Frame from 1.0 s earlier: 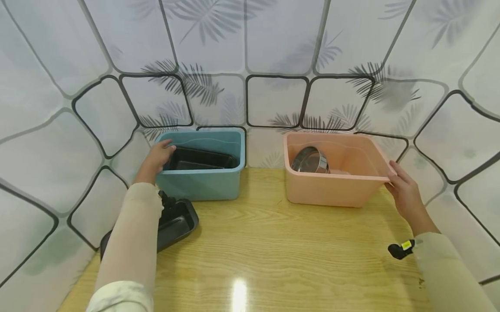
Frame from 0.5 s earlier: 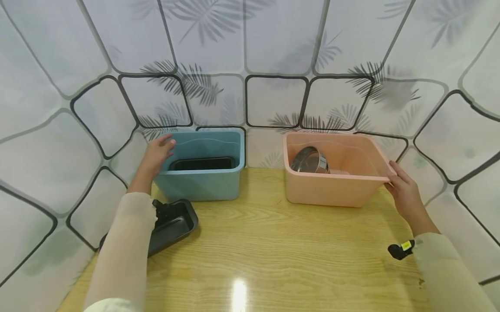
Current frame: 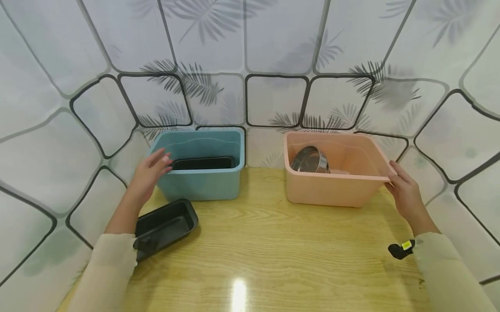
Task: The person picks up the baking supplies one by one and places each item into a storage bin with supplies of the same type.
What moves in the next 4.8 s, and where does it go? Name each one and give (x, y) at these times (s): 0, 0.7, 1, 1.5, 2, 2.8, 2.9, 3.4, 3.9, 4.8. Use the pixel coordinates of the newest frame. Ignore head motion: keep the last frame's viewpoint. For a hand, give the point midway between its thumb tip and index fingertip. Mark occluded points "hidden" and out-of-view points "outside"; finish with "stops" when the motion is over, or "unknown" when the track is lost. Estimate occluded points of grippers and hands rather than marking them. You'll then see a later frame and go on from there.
black loaf pan: (153, 231) (153, 231) (153, 231) (153, 231) (152, 232) (151, 233) (151, 233) (154, 232) (150, 217) (159, 165)
left hand: (166, 152) (140, 197) (123, 212) (105, 235) (107, 239) (106, 239) (107, 239) (108, 237) (101, 221) (114, 169)

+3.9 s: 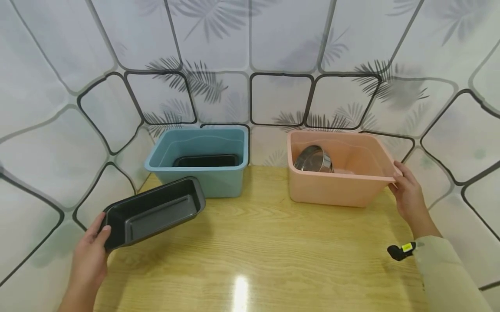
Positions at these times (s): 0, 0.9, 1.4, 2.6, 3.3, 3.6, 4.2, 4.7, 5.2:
black loaf pan: (154, 213) (163, 163) (179, 152) (201, 153) (202, 153) (205, 155) (205, 156) (205, 158) (205, 162)
left hand: (107, 216) (120, 165) (139, 149) (169, 136) (176, 137) (180, 139) stops

